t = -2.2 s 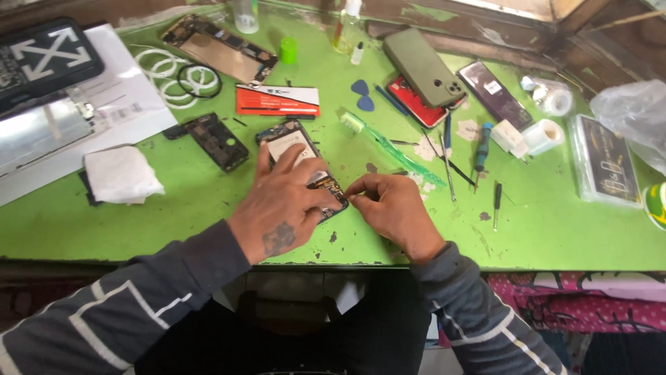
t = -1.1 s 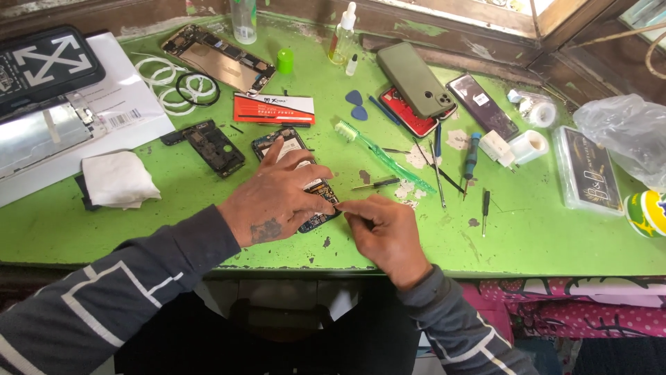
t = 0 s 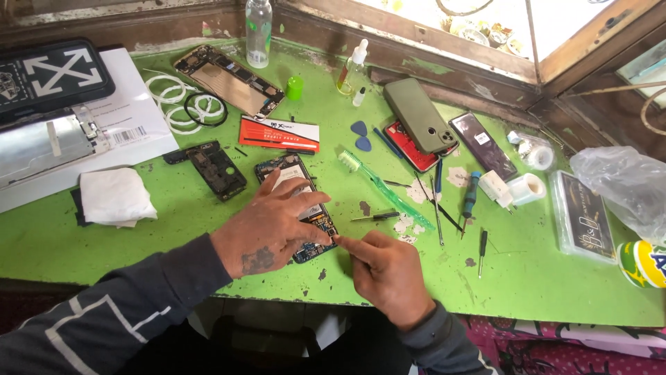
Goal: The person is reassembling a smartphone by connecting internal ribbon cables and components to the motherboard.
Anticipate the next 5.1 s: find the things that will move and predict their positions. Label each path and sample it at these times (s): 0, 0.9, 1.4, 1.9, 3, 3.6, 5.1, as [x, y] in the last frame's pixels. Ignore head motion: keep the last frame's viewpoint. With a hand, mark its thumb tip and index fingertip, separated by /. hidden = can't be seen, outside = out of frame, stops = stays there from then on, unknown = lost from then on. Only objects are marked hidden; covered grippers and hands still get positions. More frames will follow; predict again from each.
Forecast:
left hand: [304, 234]/[325, 246] [320, 251]/[324, 237] [323, 250]/[325, 238] [321, 257]/[327, 239] stops
right hand: [357, 250]/[336, 240] [354, 244]/[336, 233] [345, 238]/[339, 234] [346, 242]/[342, 229] [338, 234]/[336, 236] [341, 235]/[337, 237] [345, 237]/[338, 236]

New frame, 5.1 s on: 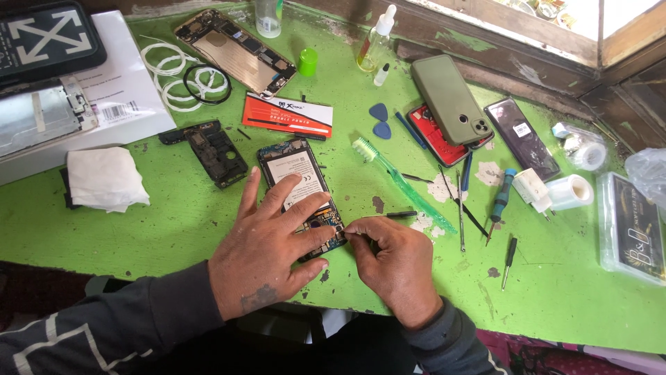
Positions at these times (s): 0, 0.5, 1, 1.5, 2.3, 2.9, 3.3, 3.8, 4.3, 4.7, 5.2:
left hand: [326, 262]/[330, 235] [322, 260]/[321, 239] [320, 258]/[324, 234] [319, 262]/[326, 237] [328, 270]/[325, 245] [330, 269]/[323, 258] [332, 257]/[324, 248] [327, 242]/[329, 237] [329, 258]/[335, 234] [329, 259]/[331, 243] [328, 257]/[324, 251]

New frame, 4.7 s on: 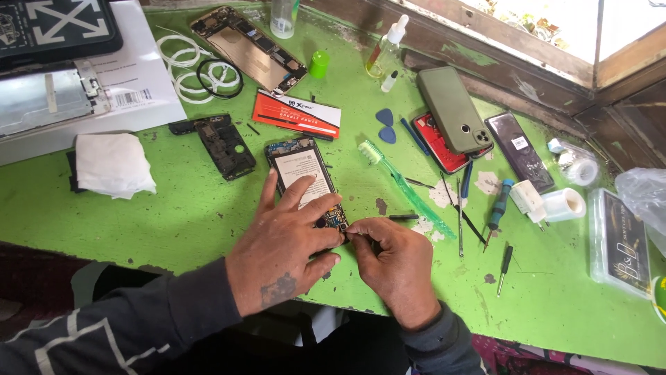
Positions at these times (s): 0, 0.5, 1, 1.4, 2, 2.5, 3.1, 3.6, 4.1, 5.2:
left hand: [335, 259]/[337, 243] [334, 256]/[329, 250] [334, 249]/[332, 243] [330, 242]/[339, 240] [337, 249]/[338, 238] [339, 252]/[343, 238] [340, 252]/[346, 238] [333, 256]/[338, 241] [345, 257]/[338, 244] [347, 260]/[347, 234]
right hand: [354, 234]/[351, 231] [351, 237]/[347, 234] [357, 234]/[349, 232] [357, 236]/[353, 233] [359, 235]/[353, 231] [361, 235]/[353, 231] [361, 236]/[355, 234] [358, 237]/[354, 231] [367, 234]/[365, 221] [369, 236]/[364, 229]

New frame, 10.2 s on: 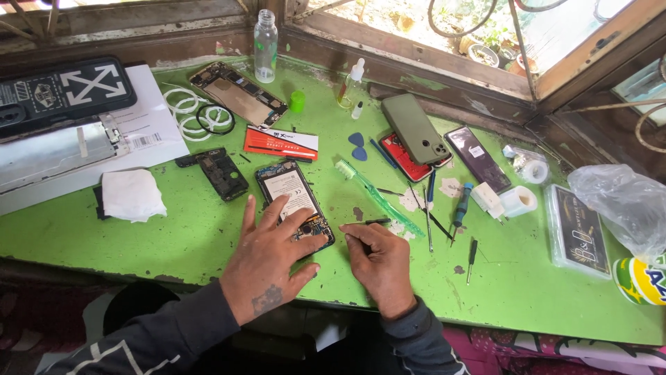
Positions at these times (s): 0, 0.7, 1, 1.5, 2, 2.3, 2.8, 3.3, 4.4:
left hand: [316, 265]/[323, 240] [322, 268]/[323, 239] [323, 259]/[322, 241] [327, 256]/[322, 244] [327, 257]/[322, 242] [326, 258]/[322, 241] [325, 257]/[321, 241] [324, 256]/[321, 240] [321, 252]/[320, 236]

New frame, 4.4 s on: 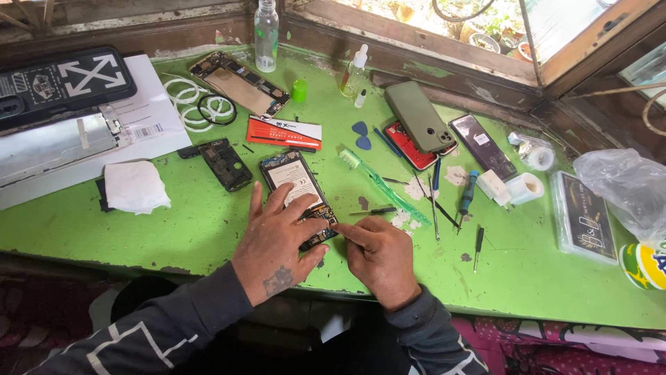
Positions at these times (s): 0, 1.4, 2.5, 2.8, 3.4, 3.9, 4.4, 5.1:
left hand: [323, 246]/[321, 229] [329, 250]/[322, 231] [327, 248]/[320, 231] [328, 250]/[322, 230] [326, 249]/[319, 229] [294, 253]/[331, 208] [301, 237]/[336, 198] [317, 225]/[338, 188]
right hand: [352, 235]/[335, 231] [353, 233]/[338, 228] [352, 234]/[336, 229] [352, 232]/[337, 227] [352, 229]/[340, 223] [359, 232]/[347, 225] [366, 245]/[359, 238] [367, 243]/[361, 237]

